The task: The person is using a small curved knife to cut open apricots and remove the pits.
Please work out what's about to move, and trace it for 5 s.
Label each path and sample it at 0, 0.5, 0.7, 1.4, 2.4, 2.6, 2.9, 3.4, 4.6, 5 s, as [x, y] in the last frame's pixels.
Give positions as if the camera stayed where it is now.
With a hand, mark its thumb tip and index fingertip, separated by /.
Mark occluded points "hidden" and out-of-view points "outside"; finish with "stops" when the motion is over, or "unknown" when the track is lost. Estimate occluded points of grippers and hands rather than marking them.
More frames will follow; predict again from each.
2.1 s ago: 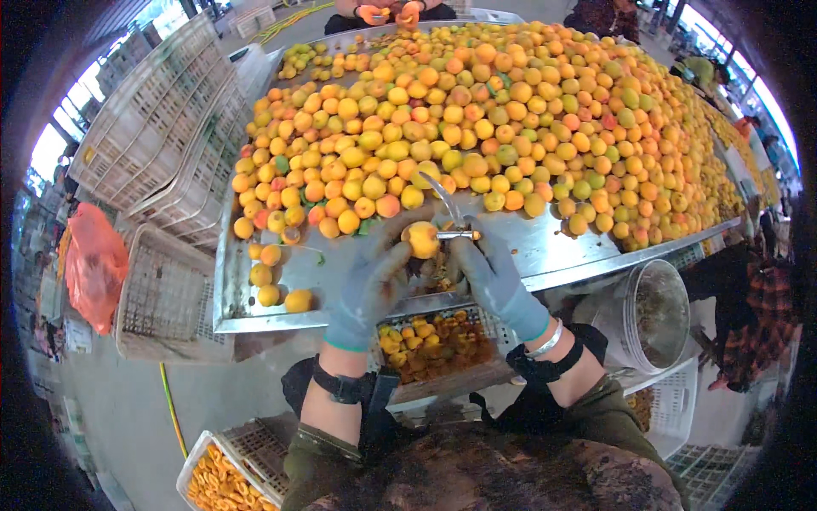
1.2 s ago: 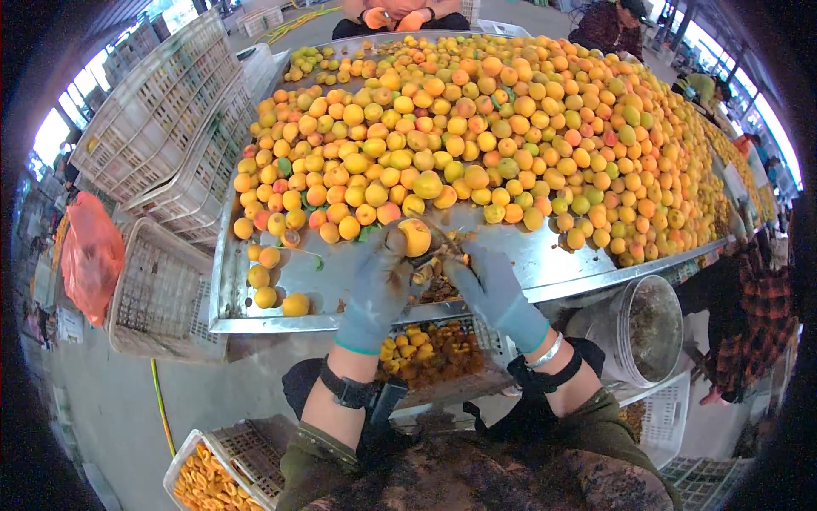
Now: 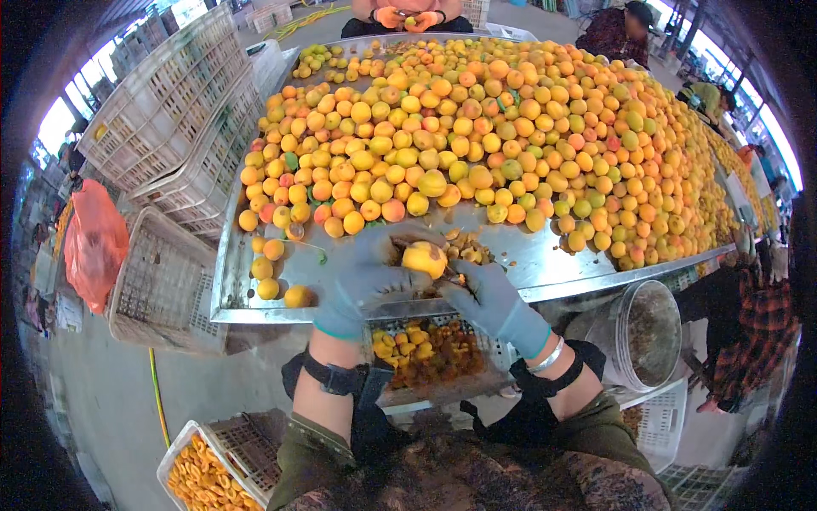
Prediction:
small curved knife: [452, 272] [454, 279] [450, 281] [462, 295] [489, 205] [503, 190] [499, 201] [479, 215] [456, 223] [453, 217]
yellow-orange apricot: [424, 259] [427, 259] [416, 264] [425, 292] [460, 249] [470, 252] [465, 260] [462, 275] [454, 281] [453, 273]
left hand: [427, 275]/[435, 240] [433, 276]/[433, 253] [421, 281]/[422, 255] [430, 310]/[434, 289] [457, 264]/[448, 244] [438, 252]/[446, 243] [424, 251]/[448, 247] [453, 271]/[453, 258] [464, 288]/[450, 266] [446, 269]/[437, 256]
right hand: [444, 289]/[449, 278] [446, 292]/[447, 286] [443, 292]/[448, 292] [460, 316]/[462, 306] [475, 228]/[474, 226] [481, 229]/[475, 216] [479, 251]/[478, 228] [467, 271]/[468, 243] [457, 255]/[451, 260] [455, 251]/[448, 261]

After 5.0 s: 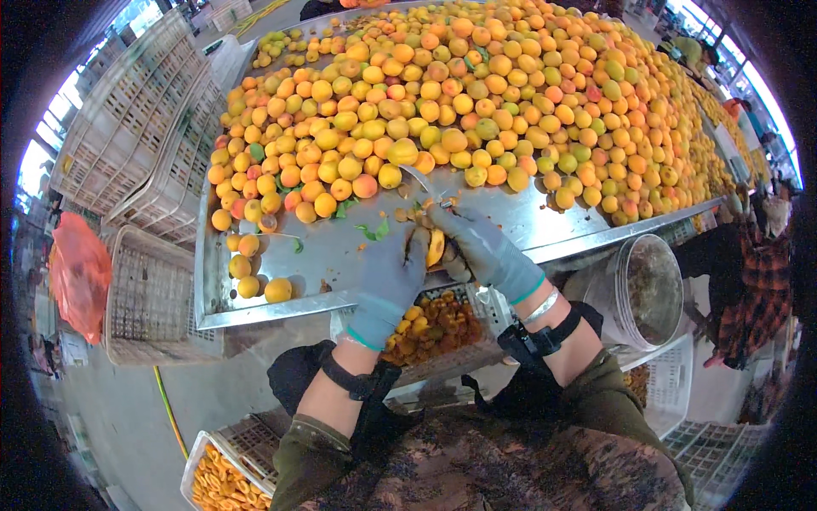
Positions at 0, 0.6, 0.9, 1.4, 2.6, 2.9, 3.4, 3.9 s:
small curved knife: [425, 187] [428, 194] [419, 198] [441, 180] hidden hidden hidden hidden
yellow-orange apricot: [433, 247] [413, 251] [419, 253] hidden hidden hidden hidden hidden
left hand: [424, 242]/[413, 230] [396, 221]/[420, 216] [401, 211]/[424, 218] [452, 256]/[451, 247] [418, 193]/[414, 188] [403, 200]/[400, 185] [410, 201]/[395, 180] [420, 193]/[414, 186]
right hand: [431, 223]/[426, 234] [434, 248]/[432, 226] [428, 243]/[427, 224] [438, 216]/[444, 209] [451, 191]/[453, 172] [442, 192]/[441, 172] [439, 199]/[432, 175] [414, 202]/[407, 187]

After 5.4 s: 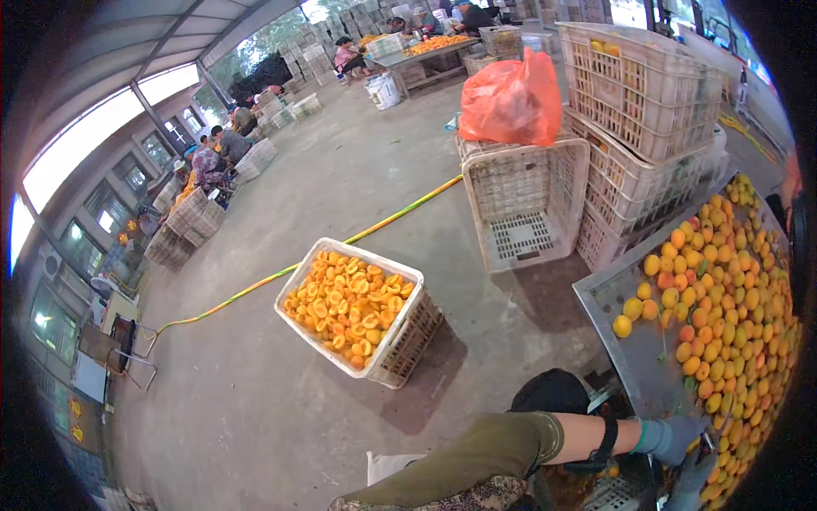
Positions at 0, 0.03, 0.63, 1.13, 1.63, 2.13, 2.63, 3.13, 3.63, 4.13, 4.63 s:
small curved knife: hidden hidden hidden hidden [718, 435] [730, 445] [726, 442] [716, 446] [705, 447] [699, 445] [679, 465]
yellow-orange apricot: hidden hidden hidden hidden [748, 419] hidden hidden [731, 461] [733, 451] [737, 452] [728, 458]
left hand: [677, 456]/[701, 427] [676, 454]/[700, 424] [676, 458]/[707, 422] [711, 429]/[716, 393] [723, 413]/[731, 398] [716, 453]/[722, 442] [714, 457]/[720, 445] [705, 461]/[711, 450] [711, 434]/[715, 434] [714, 441]/[718, 435] [696, 461]/[712, 445]
right hand: [697, 448]/[701, 443] [697, 446]/[700, 441] [695, 449]/[701, 440] [691, 461]/[700, 449] [701, 456]/[708, 452] [709, 471]/[707, 465] [705, 468]/[702, 462] [695, 465]/[692, 465] [688, 467]/[696, 463] [681, 462]/[692, 459] [674, 473]/[683, 465]

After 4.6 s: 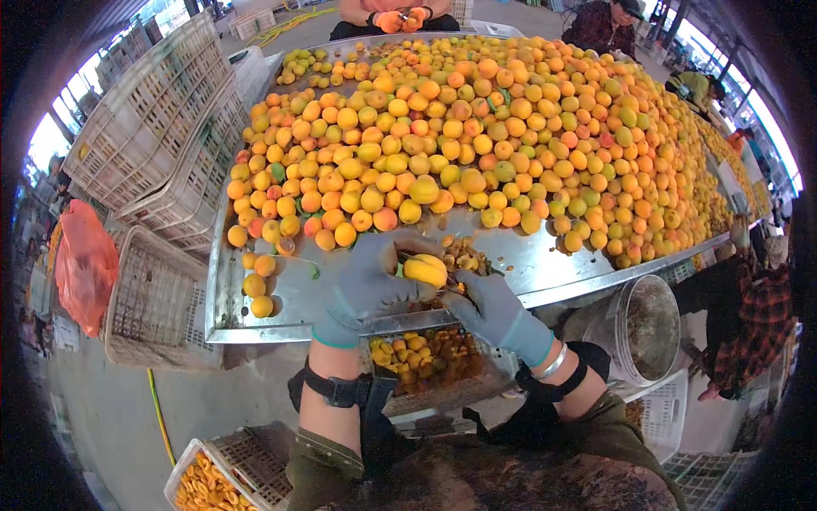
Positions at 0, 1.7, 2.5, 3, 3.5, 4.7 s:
small curved knife: [446, 286] [479, 197] [463, 238] [468, 211] [470, 207] [461, 213]
yellow-orange apricot: [425, 270] [463, 259] [454, 277] [471, 279] [454, 269] [459, 276]
left hand: [434, 284]/[436, 246] [469, 275]/[449, 239] [449, 271]/[450, 255] [469, 287]/[456, 271] [461, 270]/[446, 242] [462, 276]/[454, 255]
right hand: [449, 299]/[454, 277] [480, 230]/[466, 232] [465, 244]/[472, 242] [465, 251]/[460, 241] [465, 244]/[445, 243] [462, 242]/[442, 254]

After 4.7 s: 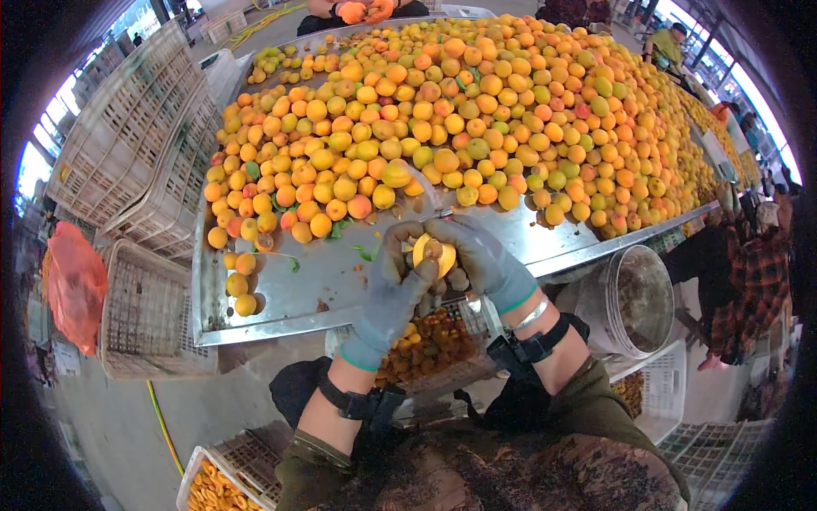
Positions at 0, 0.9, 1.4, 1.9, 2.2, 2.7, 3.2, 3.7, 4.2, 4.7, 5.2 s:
small curved knife: [430, 193] [424, 211] [418, 231] [410, 244] [413, 264] [395, 230] [431, 197] [420, 220] [410, 223] [407, 241] [403, 222]
yellow-orange apricot: [433, 257] [434, 266] [431, 287] hidden hidden hidden hidden hidden hidden hidden hidden
yellow apricot: [245, 304] [245, 304] [245, 304] [274, 290] [297, 279] [346, 256] [415, 242] [410, 250] [402, 251] [385, 242] [394, 237]
left hand: [434, 256]/[426, 236] [416, 262]/[408, 248] [392, 235]/[393, 236] [270, 277]/[248, 274] [248, 292]/[238, 291] [327, 250]/[342, 233] [411, 251]/[409, 223] [418, 273]/[418, 235] [406, 270]/[394, 231] [397, 271]/[408, 252] [402, 258]/[398, 233]
right hand: [433, 222]/[416, 236] [425, 226]/[423, 252] [425, 262]/[433, 267] [424, 279]/[442, 281] [413, 285]/[432, 288] [410, 261]/[407, 265] [441, 237]/[432, 244] [431, 253]/[431, 256] [423, 257]/[433, 254] [418, 272]/[427, 255] [414, 267]/[420, 242]

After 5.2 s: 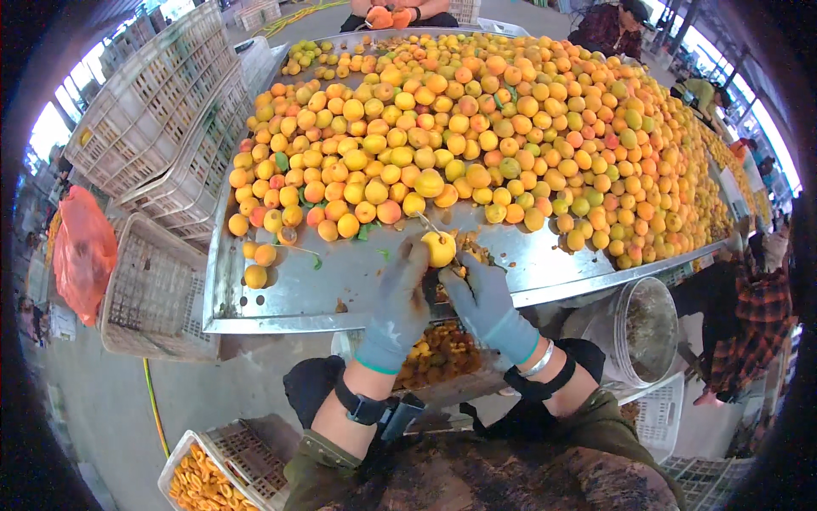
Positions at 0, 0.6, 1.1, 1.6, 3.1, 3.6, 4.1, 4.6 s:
small curved knife: [437, 233] [448, 276] [446, 294] [453, 295] [489, 196] [498, 202] [513, 196] [475, 215]
yellow apricot: [438, 248] [430, 260] [412, 282] [414, 276] [435, 277] [469, 273] [485, 279] [481, 298]
left hand: [433, 269]/[433, 244] [435, 273]/[434, 247] [419, 293]/[414, 263] [426, 288]/[433, 262] [453, 289]/[439, 265] [458, 271]/[449, 251] [451, 279]/[456, 267] [472, 302]/[459, 284]
right hand: [443, 279]/[450, 254] [448, 293]/[449, 285] [447, 312]/[454, 305] [449, 308]/[450, 300] [473, 250]/[468, 268] [470, 238]/[470, 238] [474, 251]/[477, 237] [464, 248]/[460, 251]

